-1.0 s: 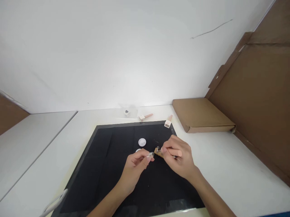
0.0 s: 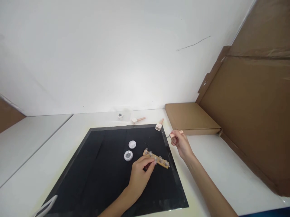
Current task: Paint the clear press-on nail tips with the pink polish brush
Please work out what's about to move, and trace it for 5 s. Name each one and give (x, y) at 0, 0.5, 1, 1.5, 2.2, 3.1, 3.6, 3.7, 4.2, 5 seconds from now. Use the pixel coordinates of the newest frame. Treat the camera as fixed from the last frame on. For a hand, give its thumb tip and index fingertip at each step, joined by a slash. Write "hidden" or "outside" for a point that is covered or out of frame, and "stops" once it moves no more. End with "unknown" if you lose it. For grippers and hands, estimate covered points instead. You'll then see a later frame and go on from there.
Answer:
clear press-on nail tip on small stand: (154, 160) (154, 158) (153, 160) (155, 159) (157, 155) stops
left hand: (155, 161)/(158, 162) (156, 160)/(159, 159) (160, 161)/(159, 162) (160, 163)/(157, 161) (161, 156)/(160, 158) (156, 158)/(157, 157) (161, 164)/(162, 160) (161, 164)/(162, 159) (161, 163)/(163, 160) (160, 164)/(164, 167)

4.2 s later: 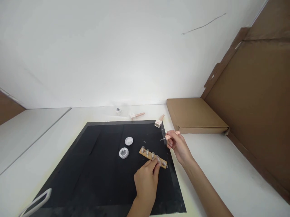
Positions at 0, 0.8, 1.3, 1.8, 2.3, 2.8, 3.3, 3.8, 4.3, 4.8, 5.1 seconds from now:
pink-handled polish brush: (171, 136) (172, 136) (174, 135) (121, 142) (124, 145) (125, 147) (126, 149) (125, 152) (109, 171) (109, 168) (110, 167)
clear press-on nail tip on small stand: (157, 159) (158, 163) (109, 144) (103, 137) (109, 142) (111, 144) stops
small white jar of silver glitter: (124, 153) (124, 153) (124, 153) (124, 153) (124, 153) (124, 153) (124, 153) (119, 152) (109, 154) (111, 157) (110, 157)
left hand: (156, 164)/(159, 160) (155, 164)/(159, 167) (109, 147)/(112, 146) (103, 140)/(106, 140) (107, 144)/(112, 144) (109, 145)/(111, 142) (112, 161)/(117, 140) (109, 155)/(112, 143) (97, 154)/(98, 148) (100, 158)/(104, 153) (100, 159)/(103, 154)
right hand: (168, 131)/(168, 136) (169, 131)/(169, 137) (170, 130)/(170, 136) (118, 140)/(118, 148) (118, 143)/(118, 153) (120, 145)/(120, 156) (120, 146)/(119, 155) (120, 149)/(117, 153) (111, 169)/(98, 167) (108, 166)/(99, 166) (108, 165)/(102, 165)

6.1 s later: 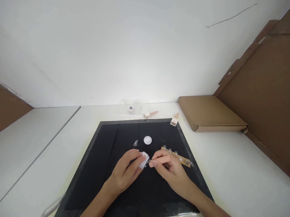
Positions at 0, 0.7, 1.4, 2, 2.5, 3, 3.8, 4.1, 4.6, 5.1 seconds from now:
pink-handled polish brush: (159, 161) (159, 157) (173, 149) (176, 148) (174, 149) (162, 159) (164, 164) (163, 165) (173, 161) (172, 166)
clear press-on nail tip on small stand: (135, 143) (135, 143) (135, 143) (135, 143) (141, 143) (149, 157) (149, 158) (149, 159) (147, 158) (152, 166)
small white jar of silver glitter: (145, 160) (146, 162) (154, 165) (153, 162) stops
left hand: (139, 163)/(145, 157) (144, 162)/(145, 158) (152, 170)/(154, 152) (134, 147)/(134, 140) (144, 146)/(144, 145) (151, 160)/(152, 164) (151, 162)/(152, 164) (151, 163)/(151, 164) (149, 160)/(151, 161) (154, 165)/(158, 166)
right hand: (152, 161)/(150, 172) (156, 149)/(161, 160) (173, 140)/(176, 152) (175, 138)/(179, 153) (173, 144)/(170, 151) (162, 158)/(155, 157) (163, 165)/(153, 162) (163, 167)/(154, 168) (168, 161)/(162, 162) (167, 166)/(160, 172)

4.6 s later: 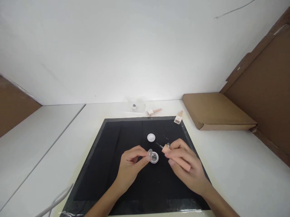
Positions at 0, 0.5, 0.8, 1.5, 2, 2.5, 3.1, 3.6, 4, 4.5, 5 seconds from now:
pink-handled polish brush: (174, 157) (173, 163) (176, 164) (174, 158) (175, 156) (174, 156) (174, 159) (177, 155) (174, 159) (174, 163) (174, 158)
clear press-on nail tip on small stand: (150, 154) (154, 162) (155, 162) (158, 164) (159, 164) (159, 164) (158, 164) (157, 163) (158, 162) (156, 159) (156, 160)
left hand: (151, 156)/(153, 158) (155, 161)/(159, 162) (155, 160)/(159, 162) (156, 162)/(159, 165) (155, 162)/(160, 165) (155, 162)/(159, 164) (154, 161)/(158, 163) (154, 161)/(158, 163) (156, 161)/(159, 165) stops
right hand: (169, 158)/(164, 158) (168, 163)/(161, 167) (169, 166)/(162, 168) (169, 158)/(163, 164) (171, 157)/(166, 164) (169, 157)/(168, 166) (170, 157)/(167, 167) (172, 155)/(168, 163) (169, 159)/(165, 167) (168, 164)/(163, 169) (169, 158)/(164, 165)

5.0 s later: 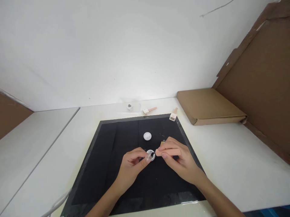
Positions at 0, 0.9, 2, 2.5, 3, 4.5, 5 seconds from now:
pink-handled polish brush: (166, 153) (166, 151) (165, 152) (167, 145) (164, 153) (166, 150) (169, 148)
right hand: (162, 153)/(157, 160) (162, 151)/(160, 160) (161, 153)/(163, 160) (164, 145)/(166, 155) (160, 154)/(165, 164) (162, 150)/(159, 157) (164, 148)/(160, 152)

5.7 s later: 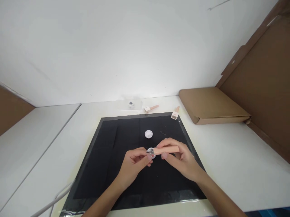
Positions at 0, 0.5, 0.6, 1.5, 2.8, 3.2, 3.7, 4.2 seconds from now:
pink-handled polish brush: (164, 150) (164, 154) (163, 155) (166, 157) (165, 156) (166, 155) (167, 154) (173, 150)
clear press-on nail tip on small stand: (150, 154) (149, 154) (149, 154) (150, 154) (150, 150) stops
left hand: (153, 156)/(154, 161) (153, 155)/(153, 162) (152, 155)/(153, 160) (151, 154)/(153, 160) (153, 151)/(153, 158) (151, 150)/(153, 157) (150, 150)/(152, 155) (149, 151)/(151, 152)
right hand: (161, 153)/(156, 150) (159, 155)/(155, 155) (160, 156)/(155, 156) (164, 156)/(155, 158) (162, 156)/(153, 157) (164, 155)/(155, 156) (166, 153)/(158, 156) (166, 155)/(163, 151)

